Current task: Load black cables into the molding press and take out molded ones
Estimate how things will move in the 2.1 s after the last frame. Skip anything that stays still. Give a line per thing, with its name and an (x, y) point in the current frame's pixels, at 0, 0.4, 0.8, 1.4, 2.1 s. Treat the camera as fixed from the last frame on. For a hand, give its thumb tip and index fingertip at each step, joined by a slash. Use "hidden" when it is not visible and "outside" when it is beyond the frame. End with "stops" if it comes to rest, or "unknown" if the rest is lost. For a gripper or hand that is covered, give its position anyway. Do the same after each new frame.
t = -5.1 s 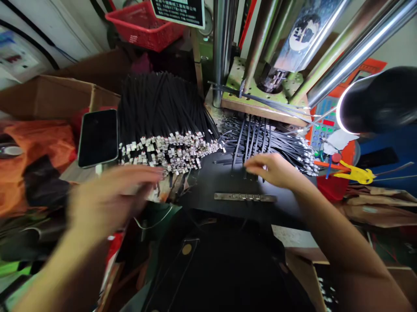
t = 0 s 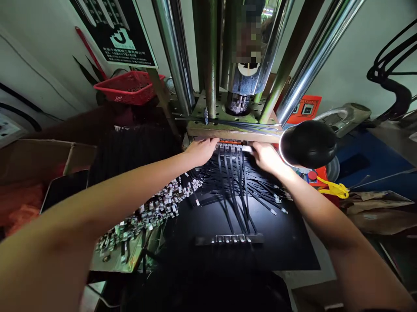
slotted metal jig bar: hidden (283, 228) (265, 214) (281, 229) (281, 229)
pile of molded black cables: (241, 180) (241, 180) (241, 180) (241, 180) (249, 176)
bunch of black cables: hidden (277, 221) (256, 232) (239, 197) (250, 174)

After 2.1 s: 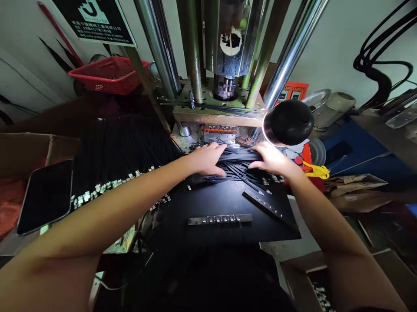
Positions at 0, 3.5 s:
slotted metal jig bar: (220, 219) (220, 144)
bunch of black cables: (222, 241) (221, 175)
left hand: (224, 173)/(229, 151) (211, 133)/(215, 127)
right hand: (248, 163)/(250, 150) (228, 133)/(223, 130)

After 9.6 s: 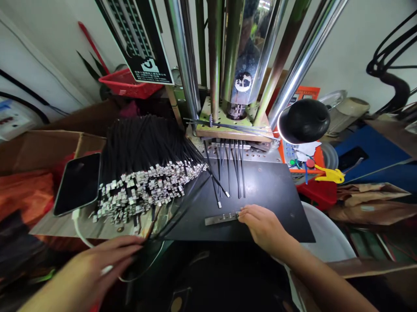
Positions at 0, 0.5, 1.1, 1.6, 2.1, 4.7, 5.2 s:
slotted metal jig bar: (227, 218) (228, 217) (242, 213) (243, 214) hidden (235, 217) (235, 217)
bunch of black cables: (233, 169) (233, 169) (233, 169) (233, 169) (233, 169) (227, 177) (229, 182)
bunch of black cables: hidden hidden (227, 240) (237, 241) (215, 239) (235, 234) (235, 234)
black cable with metal plug: (217, 180) (215, 184) (279, 238) (258, 234) hidden hidden hidden
right hand: (250, 217)/(242, 225) (232, 197)/(230, 198) (250, 214)/(247, 219) (248, 221)/(249, 228) (216, 203)/(222, 197) unknown

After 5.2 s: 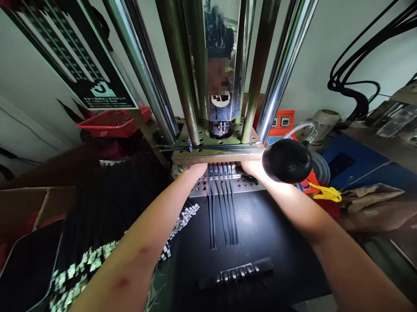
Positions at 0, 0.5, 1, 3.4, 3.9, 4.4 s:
slotted metal jig bar: hidden (229, 180) (256, 217) (272, 220) stops
bunch of black cables: (225, 217) (227, 226) (258, 239) (253, 194) stops

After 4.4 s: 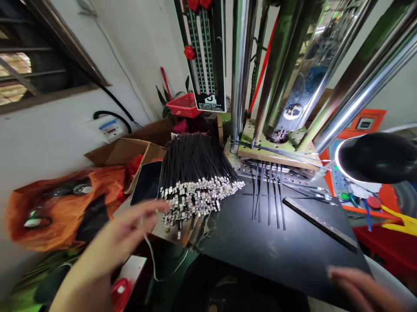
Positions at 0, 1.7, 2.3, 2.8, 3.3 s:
slotted metal jig bar: (319, 224) (319, 224) (319, 224) (284, 232) (254, 239)
bunch of black cables: hidden (216, 165) (283, 206) (272, 233) (259, 264)
left hand: (160, 217)/(171, 205) (187, 183)/(195, 173) (230, 196)/(237, 194) (268, 255)/(282, 238) (243, 240)/(251, 242)
right hand: (331, 269)/(322, 245) (229, 181)/(232, 184) unknown

